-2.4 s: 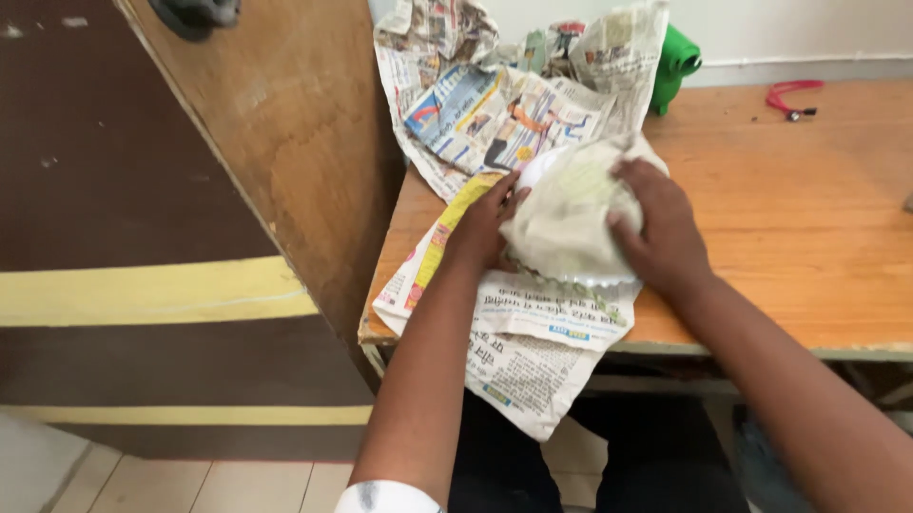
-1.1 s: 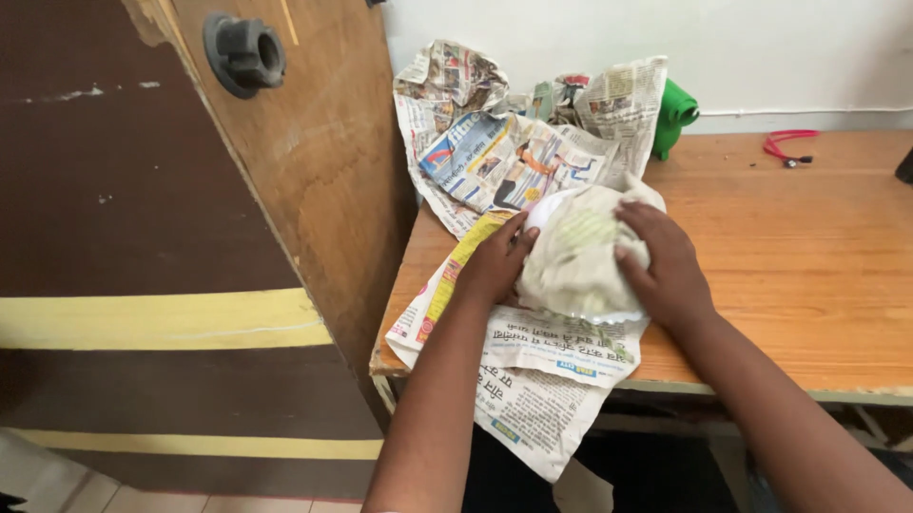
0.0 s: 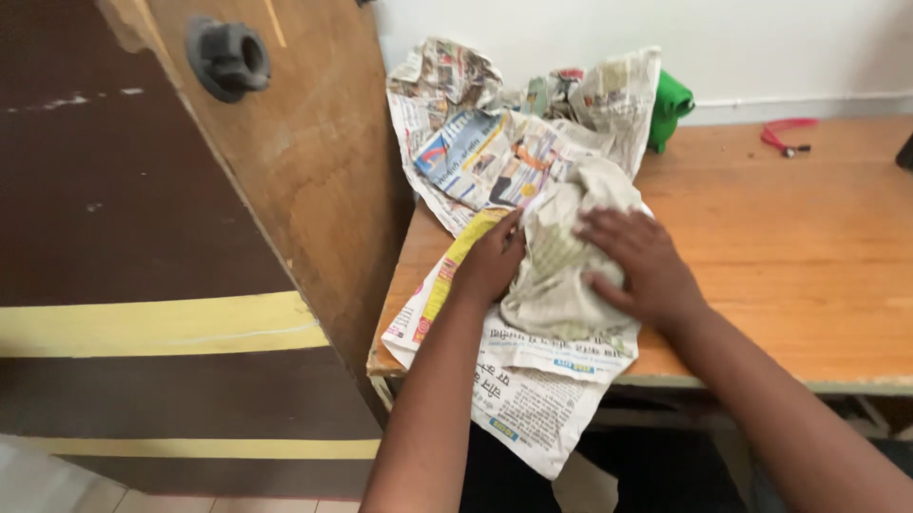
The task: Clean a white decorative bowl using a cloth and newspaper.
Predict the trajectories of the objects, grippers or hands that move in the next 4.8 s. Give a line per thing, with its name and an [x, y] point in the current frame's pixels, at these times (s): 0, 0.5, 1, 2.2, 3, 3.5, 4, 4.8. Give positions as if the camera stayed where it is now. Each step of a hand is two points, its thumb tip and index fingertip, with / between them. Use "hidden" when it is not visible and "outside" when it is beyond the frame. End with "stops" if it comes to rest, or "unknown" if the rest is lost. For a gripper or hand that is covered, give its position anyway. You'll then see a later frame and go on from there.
pale green-beige cloth: [573, 254] [572, 255] [573, 255] [576, 257] [598, 236] [581, 250] [591, 241] [594, 251]
left hand: [526, 233]/[519, 211] [524, 232]/[515, 211] [526, 232]/[515, 213] [527, 233]/[514, 213] [529, 231]/[516, 212] [527, 231]/[515, 212] [528, 232]/[517, 213] [663, 285]/[662, 239]
right hand: [593, 272]/[583, 226] [596, 261]/[588, 218] [598, 260]/[595, 216] [601, 258]/[603, 210] [636, 233]/[638, 202] [613, 250]/[617, 204] [632, 238]/[635, 205] [699, 209]/[660, 200]

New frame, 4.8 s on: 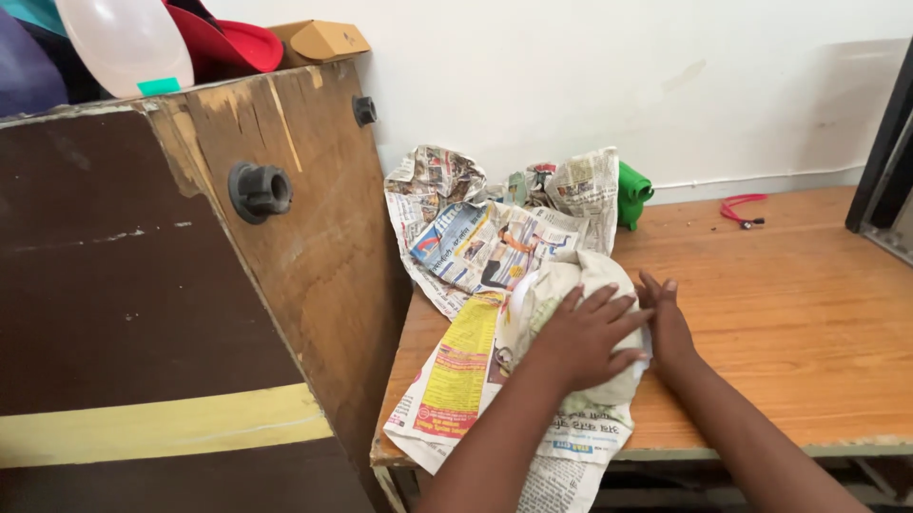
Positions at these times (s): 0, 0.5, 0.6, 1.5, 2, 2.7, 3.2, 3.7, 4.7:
pale green-beige cloth: [579, 325] [559, 320] [571, 314] [551, 313] [563, 330] [543, 316] [567, 324] [568, 312] [541, 344]
left hand: [644, 354]/[639, 311] [599, 338]/[592, 308] [619, 355]/[620, 323] [570, 314]/[556, 287] [602, 350]/[596, 321] [548, 307]/[534, 289] [600, 343]/[595, 309] [613, 348]/[603, 305] [577, 319]/[515, 296]
right hand: [672, 282]/[639, 274] [661, 282]/[621, 284] [662, 283]/[621, 286] [647, 298]/[622, 287] [650, 294]/[624, 291] [652, 288]/[624, 282] [626, 306]/[613, 275] [632, 292]/[609, 271] [607, 321]/[603, 274]

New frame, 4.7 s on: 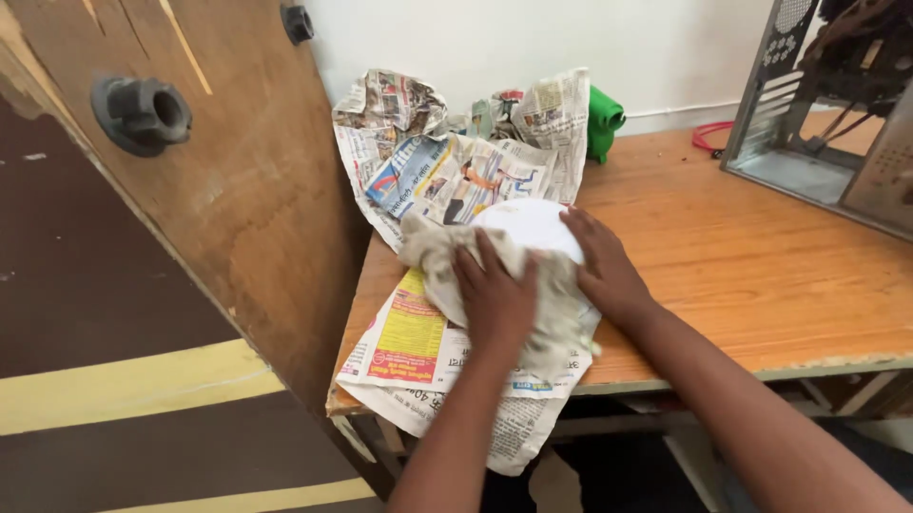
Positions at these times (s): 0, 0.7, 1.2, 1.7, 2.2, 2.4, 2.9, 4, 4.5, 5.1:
white scalloped bowl: [534, 254] [532, 278] [506, 266] [560, 281] [551, 267] [548, 279] [583, 286] [578, 278] [570, 276] [580, 264]
pale green-beige cloth: [502, 289] [479, 301] [450, 287] [485, 280] [522, 310] [522, 317] [539, 321] [528, 299] [549, 327] [570, 322]
newspaper sheet with yellow advert: [459, 362] [459, 362] [459, 362] [437, 353] [413, 363] [414, 365] [419, 356] [421, 305] [418, 291] [418, 291]
left hand: [539, 262]/[475, 240] [499, 251]/[462, 239] [470, 248]/[430, 235] [504, 238]/[484, 233] [571, 281]/[506, 255] [556, 271]/[507, 261] [569, 274]/[516, 263] [545, 264]/[495, 250] [595, 312]/[533, 275] [662, 315]/[570, 279]
right hand: [569, 263]/[567, 213] [611, 239]/[590, 239] [567, 238]/[562, 232] [567, 234]/[577, 220] [565, 232]/[559, 217] [556, 238]/[566, 229] [584, 240]/[583, 222] [586, 219]/[601, 212] [599, 249]/[588, 230] [657, 232]/[612, 215]

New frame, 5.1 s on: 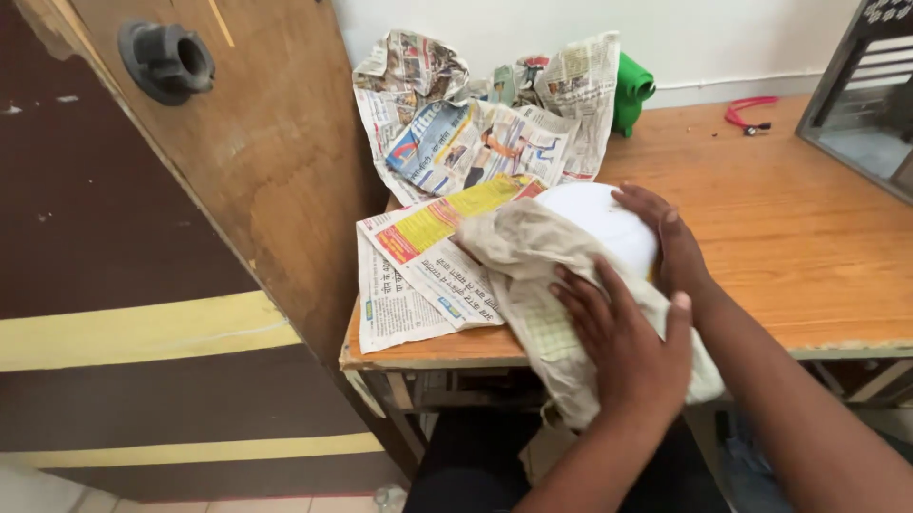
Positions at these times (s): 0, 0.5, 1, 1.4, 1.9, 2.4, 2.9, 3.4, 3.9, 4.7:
white scalloped bowl: [591, 245] [552, 245] [556, 248] [554, 252] [551, 248] [553, 250] [560, 253] [550, 258] [547, 240] [562, 240]
pale green-beige cloth: [576, 302] [578, 263] [626, 267] [581, 269] [598, 237] [564, 222] [550, 213] [550, 256] [614, 242] [631, 247]
left hand: [670, 299]/[579, 260] [663, 240]/[627, 208] [509, 220]/[500, 197] [502, 245]/[496, 217] [502, 245]/[501, 215] [495, 243]/[501, 219] [473, 235]/[491, 228] [485, 241]/[493, 235] [516, 236]/[478, 217] [538, 239]/[500, 216]
right hand: [671, 215]/[626, 198] [660, 227]/[641, 190] [661, 232]/[677, 201] [580, 289]/[560, 240] [625, 191]/[608, 166] [577, 228]/[596, 165] [544, 215]/[550, 191] [536, 257]/[542, 225] [619, 217]/[631, 228] [633, 205]/[632, 217]

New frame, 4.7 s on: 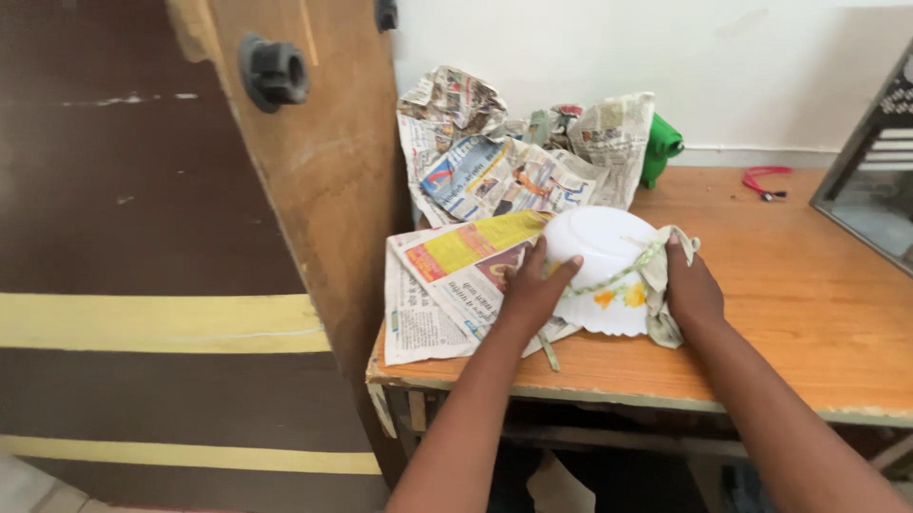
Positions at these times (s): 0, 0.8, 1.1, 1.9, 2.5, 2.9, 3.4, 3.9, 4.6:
white scalloped bowl: [602, 268] [687, 195] [653, 259] [656, 274] [635, 278] [629, 287] [610, 285] [619, 289] [620, 283]
pale green-beige cloth: [666, 282] [703, 279] [737, 275] [647, 207] [656, 297] [645, 288] [645, 292] [665, 287] [666, 278]
left hand: [582, 264]/[541, 239] [700, 233]/[695, 179] [661, 327]/[707, 292] [653, 228]/[633, 173] [650, 348]/[677, 315] [646, 345]/[675, 302] [652, 338]/[672, 305] [640, 322]/[660, 302] [652, 315]/[677, 300]
right hand: [674, 241]/[667, 254] [746, 245]/[712, 236] [788, 242]/[736, 224] [862, 154]/[745, 129] [723, 279]/[683, 267] [742, 281]/[683, 269] [684, 331]/[674, 297] [685, 341]/[677, 302] [683, 339]/[684, 306]

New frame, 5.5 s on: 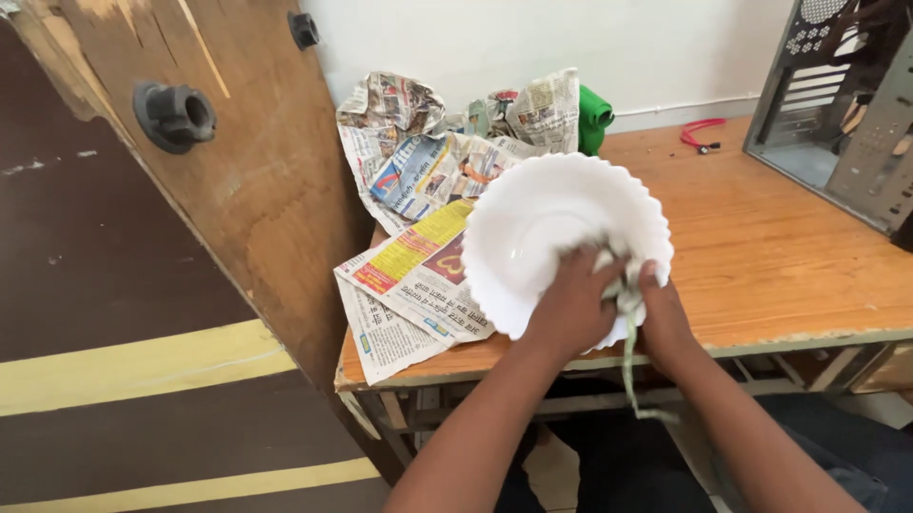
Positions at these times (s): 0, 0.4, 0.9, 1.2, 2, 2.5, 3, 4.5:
pale green-beige cloth: [608, 276] [517, 247] [581, 260] [574, 310] [550, 302] [550, 299] [543, 282] [551, 270]
left hand: [604, 294]/[611, 244] [517, 279]/[515, 267] [582, 284]/[591, 252] [560, 321]/[584, 307] [580, 335]/[584, 292] [578, 329]/[581, 289] [552, 311]/[558, 276] [551, 338]/[551, 293]
right hand: [645, 260]/[622, 258] [628, 280]/[626, 259] [624, 290]/[617, 269] [628, 295]/[627, 271] [624, 279]/[620, 250] [622, 282]/[625, 253] [622, 285]/[628, 260] [645, 269]/[633, 258]

